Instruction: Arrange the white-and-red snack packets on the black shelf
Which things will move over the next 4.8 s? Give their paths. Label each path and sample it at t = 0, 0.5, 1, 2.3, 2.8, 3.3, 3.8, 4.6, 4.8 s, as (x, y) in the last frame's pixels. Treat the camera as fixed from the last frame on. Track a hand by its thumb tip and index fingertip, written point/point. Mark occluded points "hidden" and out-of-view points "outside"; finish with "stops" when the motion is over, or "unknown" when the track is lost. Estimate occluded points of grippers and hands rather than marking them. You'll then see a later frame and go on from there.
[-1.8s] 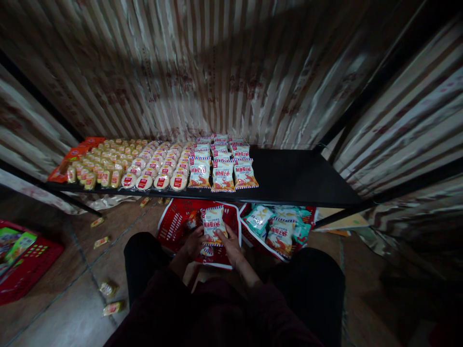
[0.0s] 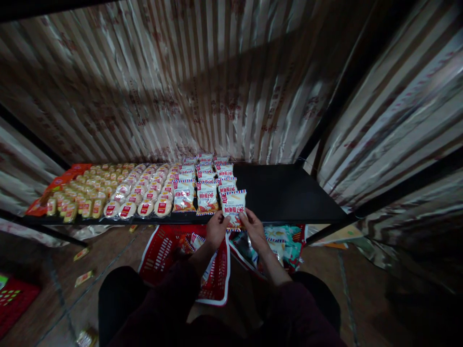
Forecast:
white-and-red snack packet: (234, 209) (234, 201) (232, 198) stops
left hand: (230, 217)/(229, 214) (231, 209)/(229, 205) (229, 207)/(224, 203) (230, 207)/(223, 194) (228, 212)/(226, 199) stops
right hand: (241, 214)/(239, 206) (240, 202)/(241, 198) (238, 198)/(238, 198) (238, 195)/(240, 193) (235, 195)/(240, 193) (234, 196)/(239, 190) (234, 196)/(239, 191) (234, 197)/(243, 192) (235, 198)/(243, 192)

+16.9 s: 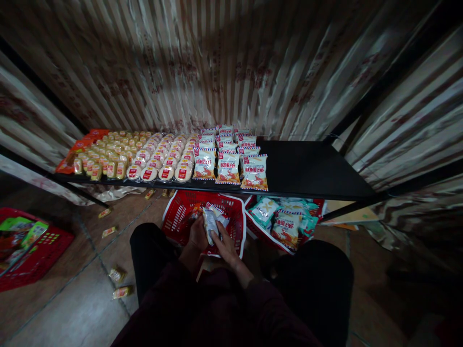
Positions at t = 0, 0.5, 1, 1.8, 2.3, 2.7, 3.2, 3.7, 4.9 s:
white-and-red snack packet: (211, 226) (222, 221) (219, 222) (218, 222) (219, 214) (225, 208) (240, 204) (261, 198) (296, 168)
left hand: (206, 217)/(212, 215) (213, 221)/(213, 216) (216, 226)/(214, 221) (218, 226)/(215, 220) (217, 219)/(213, 213) (220, 211)/(220, 208) (234, 203)/(234, 203) unknown
right hand: (211, 232)/(214, 221) (224, 229)/(226, 217) (225, 229)/(224, 220) (223, 225)/(222, 218) (224, 219)/(224, 211) (232, 213)/(230, 205) (249, 209)/(247, 200) (270, 204)/(267, 195) (306, 170)/(302, 167)

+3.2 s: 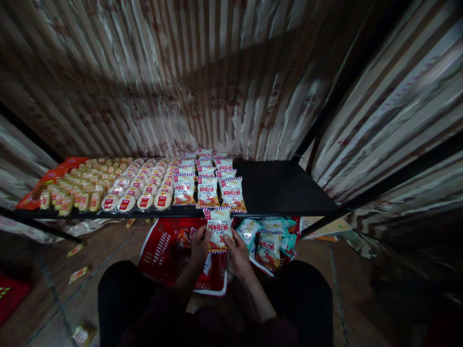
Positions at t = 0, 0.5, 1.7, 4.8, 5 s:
white-and-red snack packet: (218, 229) (236, 222) (265, 191) (242, 162) (241, 161)
right hand: (226, 235)/(226, 224) (244, 228)/(243, 218) (273, 192)/(272, 188) (248, 168)/(248, 162) (250, 167)/(249, 162)

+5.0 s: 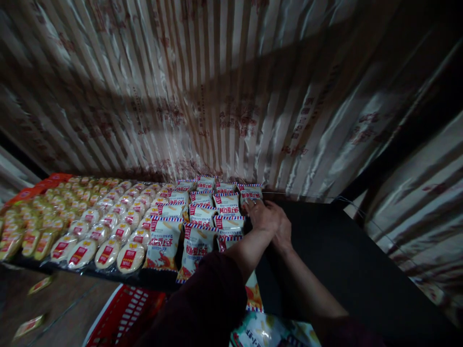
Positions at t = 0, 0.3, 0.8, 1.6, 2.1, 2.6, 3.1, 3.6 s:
left hand: (270, 208)/(268, 200) (255, 207)/(257, 201) (176, 218)/(177, 204) (178, 214)/(176, 202) (186, 201)/(186, 191) (190, 197)/(194, 190) (191, 197)/(193, 192) (198, 230)/(202, 216)
right hand: (265, 213)/(264, 204) (267, 217)/(264, 210) (218, 219)/(220, 204) (185, 206)/(190, 197) (191, 199)/(193, 193) (194, 194)/(194, 190) (196, 191)/(197, 187) (202, 220)/(207, 208)

